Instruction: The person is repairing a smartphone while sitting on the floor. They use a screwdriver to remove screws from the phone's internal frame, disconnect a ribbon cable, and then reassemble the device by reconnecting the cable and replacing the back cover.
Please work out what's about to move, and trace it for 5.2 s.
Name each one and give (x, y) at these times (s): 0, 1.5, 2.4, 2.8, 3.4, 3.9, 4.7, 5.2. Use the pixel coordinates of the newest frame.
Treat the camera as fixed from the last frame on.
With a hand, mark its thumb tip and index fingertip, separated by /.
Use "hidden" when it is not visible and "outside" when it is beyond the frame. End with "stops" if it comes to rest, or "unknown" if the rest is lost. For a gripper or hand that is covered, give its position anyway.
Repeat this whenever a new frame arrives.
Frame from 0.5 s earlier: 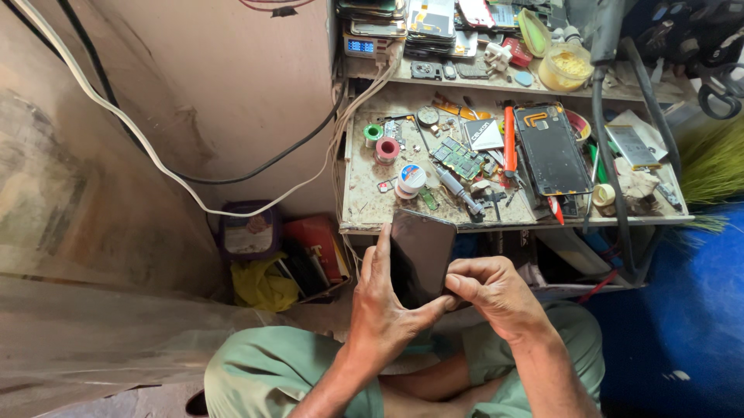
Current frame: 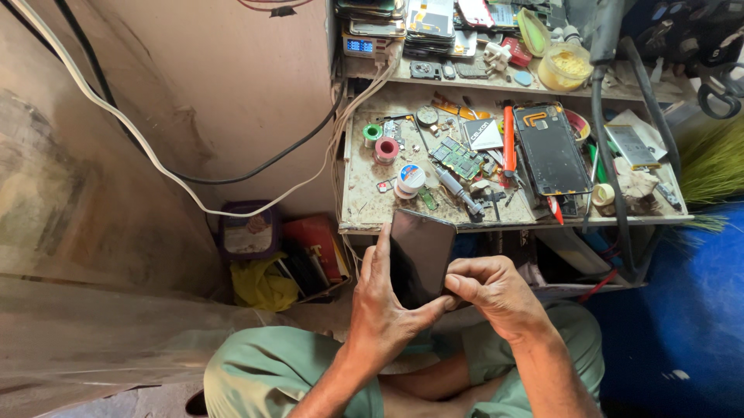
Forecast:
smartphone with exposed battery: (420, 258) (417, 258) (363, 267) (355, 264) (355, 270) (363, 275) (383, 291) (361, 267)
black phone back cover with orange ribbon: (552, 149) (552, 149) (552, 149) (552, 149) (559, 163) (491, 214) (414, 260) (357, 255)
white charging cable: hidden hidden (402, 349) (407, 345) (410, 346) (419, 351) (437, 350) (430, 333)
left hand: (450, 302)/(380, 221) (450, 300)/(376, 217) (381, 278)/(382, 220) (352, 270)/(367, 204) (355, 265)/(366, 208) (361, 263)/(375, 216) (408, 294)/(401, 255) (377, 276)/(384, 220)
right hand: (452, 282)/(442, 282) (448, 280)/(437, 281) (560, 211)/(575, 190) (569, 179)/(594, 167) (603, 202)/(603, 187) (545, 240)/(539, 228) (474, 273)/(464, 263) (434, 311)/(439, 292)

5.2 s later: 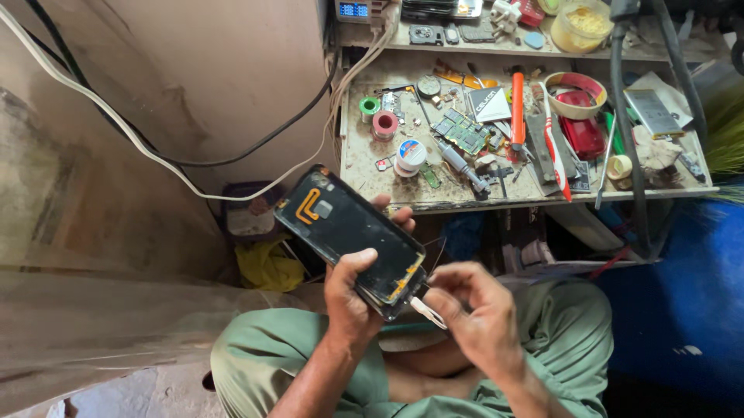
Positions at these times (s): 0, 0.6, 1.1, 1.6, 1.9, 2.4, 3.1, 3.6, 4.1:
smartphone with exposed battery: (356, 248) (352, 250) (376, 257) (464, 222) (571, 204) (547, 207) (433, 263) (411, 268) (410, 266)
black phone back cover with orange ribbon: (350, 236) (345, 240) (371, 250) (346, 228) (466, 184) (490, 137) stops
white charging cable: (429, 313) (419, 303) (444, 340) (492, 317) (572, 307) (555, 304) (466, 336) (438, 332) (437, 329)
left hand: (371, 257)/(380, 200) (360, 255)/(376, 202) (379, 272)/(394, 218) (358, 248)/(353, 218) (476, 201)/(451, 158) (488, 153)/(466, 124) (438, 281)/(442, 280) (417, 284)/(421, 282) (418, 283)/(420, 288)
right hand: (432, 291)/(438, 272) (413, 304)/(418, 290) (449, 296)/(427, 285) (514, 277)/(495, 257) (609, 271)/(590, 251) (587, 268)/(571, 249) (478, 319)/(480, 303) (438, 315)/(438, 301) (436, 313)/(440, 299)

